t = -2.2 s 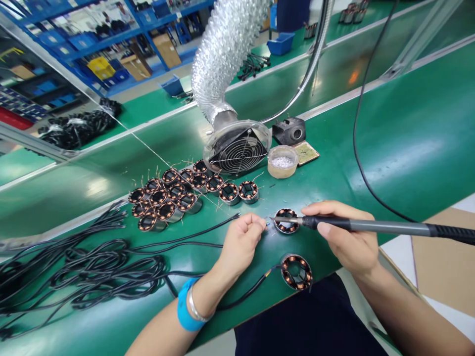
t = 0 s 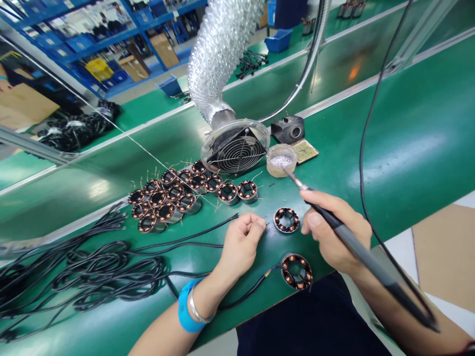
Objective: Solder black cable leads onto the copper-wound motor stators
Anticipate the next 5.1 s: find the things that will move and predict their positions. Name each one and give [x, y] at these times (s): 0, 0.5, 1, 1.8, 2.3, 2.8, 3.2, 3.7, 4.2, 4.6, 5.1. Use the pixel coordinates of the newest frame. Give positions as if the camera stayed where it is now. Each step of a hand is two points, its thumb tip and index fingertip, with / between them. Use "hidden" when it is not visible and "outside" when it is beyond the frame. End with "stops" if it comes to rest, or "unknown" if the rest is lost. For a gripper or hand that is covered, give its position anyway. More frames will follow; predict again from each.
soldering iron: [352, 242] [304, 238] [299, 243] [308, 237] [307, 233] [319, 242] [377, 243] [377, 249] [385, 271] [383, 269] [377, 248]
right hand: [308, 216]/[302, 197] [282, 223]/[269, 220] [279, 229]/[265, 227] [283, 224]/[277, 219] [285, 219]/[277, 213] [293, 227]/[284, 216] [323, 233]/[313, 225] [323, 239]/[312, 232] [330, 251]/[314, 244] [329, 249]/[314, 243] [324, 227]/[315, 216]

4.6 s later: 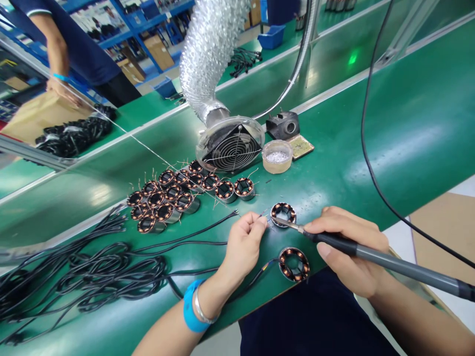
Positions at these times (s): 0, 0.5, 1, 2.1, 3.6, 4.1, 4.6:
soldering iron: [373, 255] [367, 236] [313, 219] [297, 224] hidden hidden [199, 170]
copper-wound motor stator: [283, 215] [283, 215] [281, 215] [279, 215] hidden hidden [175, 194]
copper-wound motor stator: [294, 264] [294, 264] [294, 264] [294, 264] hidden hidden [177, 198]
bundled black power cable: [134, 276] [132, 277] [135, 276] [137, 271] [117, 320] [117, 348] outside
left hand: [269, 215]/[262, 230] [269, 215]/[263, 230] [263, 216]/[263, 228] [262, 217]/[264, 222] [102, 326]/[112, 304] outside/[108, 344] outside
right hand: [322, 240]/[307, 234] [318, 218]/[308, 208] [287, 209]/[281, 200] [273, 218]/[267, 208] unknown

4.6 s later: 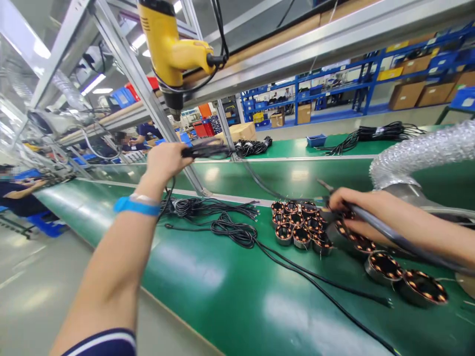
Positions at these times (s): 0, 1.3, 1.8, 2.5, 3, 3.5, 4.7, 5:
soldering iron: [379, 225] outside [457, 313] outside outside outside outside outside
copper-wound motor stator: [343, 229] [351, 187] stops
copper-wound motor stator: [359, 238] [346, 191] stops
copper-wound motor stator: [423, 288] [423, 288] [422, 284] outside outside outside outside outside
copper-wound motor stator: [384, 268] [384, 268] [386, 264] [395, 280] stops
bundled black power cable: [204, 150] [308, 183] stops
bundled black power cable: [235, 230] [235, 230] [235, 230] [235, 230] [235, 230] [235, 230] [237, 237] [236, 252]
left hand: [192, 158]/[186, 152] [310, 252]/[315, 254] [384, 283]/[394, 268] [399, 306]/[401, 320] [426, 335]/[414, 336] outside [234, 230]/[231, 233] [236, 253]/[234, 251]
right hand: [341, 206]/[338, 199] outside/[450, 278] [450, 309]/[428, 294] outside outside outside unknown

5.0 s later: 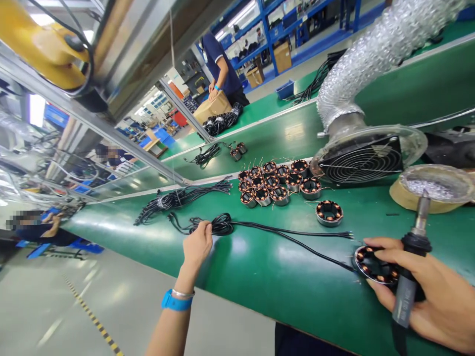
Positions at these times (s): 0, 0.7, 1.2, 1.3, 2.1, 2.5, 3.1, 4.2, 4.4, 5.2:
soldering iron: [410, 272] [467, 295] [445, 280] [447, 278] [426, 269] [433, 269] [435, 273] outside outside outside
copper-wound motor stator: [377, 266] [411, 267] [416, 270] [417, 270] [403, 258] hidden hidden [416, 262] stops
bundled black power cable: [215, 225] [222, 226] [222, 227] [221, 226] [219, 224] [222, 223] [228, 222] stops
left hand: [212, 227]/[213, 225] [361, 267]/[345, 268] [368, 249]/[359, 269] [366, 249]/[357, 263] [358, 252]/[352, 258] [358, 249]/[352, 256] [369, 239]/[353, 249] [358, 234]/[355, 244] stops
right hand: [370, 276]/[370, 253] [403, 276]/[418, 256] [384, 262]/[398, 253] [384, 259]/[398, 250] [381, 245]/[368, 244] [379, 244]/[367, 235] [381, 242]/[366, 235] outside/[460, 262] [469, 274]/[450, 259] [474, 290]/[449, 268]

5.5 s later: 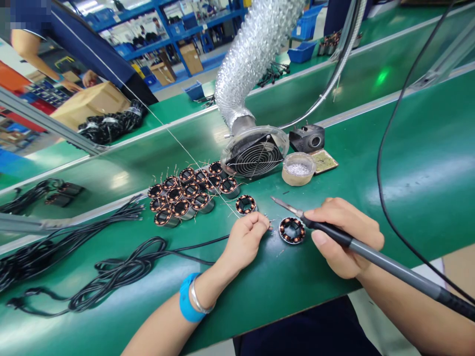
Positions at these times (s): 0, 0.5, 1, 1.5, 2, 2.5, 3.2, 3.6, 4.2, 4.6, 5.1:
soldering iron: [364, 250] [305, 242] [307, 248] [311, 233] [330, 245] [378, 234] [376, 265] [382, 267] [373, 255] [308, 253] [308, 259]
left hand: [268, 222]/[267, 232] [271, 226]/[266, 237] [273, 226]/[264, 235] [272, 224]/[266, 234] [271, 226]/[267, 238] [271, 227]/[269, 239] [271, 225]/[269, 238] [270, 225]/[268, 238] [273, 225]/[269, 238] [275, 231]/[270, 246] [280, 232]/[276, 246]
right hand: [316, 231]/[306, 218] [281, 224]/[269, 226] [285, 227]/[269, 228] [285, 226]/[275, 215] [299, 225]/[286, 213] [328, 229]/[320, 221] [324, 249]/[311, 240] [330, 252]/[317, 241] [324, 232]/[319, 214] [286, 235]/[270, 230] [289, 240]/[270, 232]

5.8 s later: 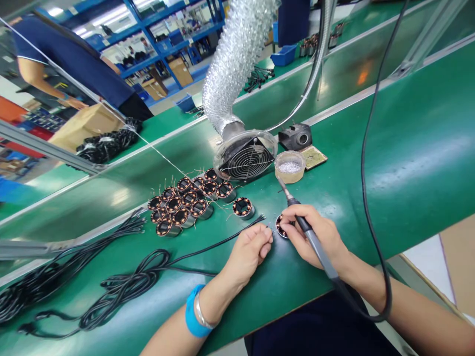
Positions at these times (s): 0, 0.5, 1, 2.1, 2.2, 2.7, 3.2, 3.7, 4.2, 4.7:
soldering iron: [310, 234] [344, 249] [372, 228] [383, 260] [383, 260] [376, 221] [304, 242] [303, 236] [303, 234] [296, 229]
left hand: [274, 226]/[268, 241] [277, 225]/[270, 242] [276, 226]/[269, 242] [276, 227]/[268, 244] [277, 227]/[268, 244] [277, 225]/[271, 243] [274, 229]/[269, 240] [269, 231]/[264, 237] [275, 229]/[276, 232] [269, 232]/[274, 237]
right hand: [286, 226]/[283, 216] [307, 231]/[295, 214] [325, 227]/[316, 219] [333, 246]/[319, 238] [334, 247]/[320, 237] [325, 199]/[320, 184] [283, 230]/[273, 228] [285, 225]/[276, 224] [282, 226]/[273, 220] [278, 225]/[267, 221]

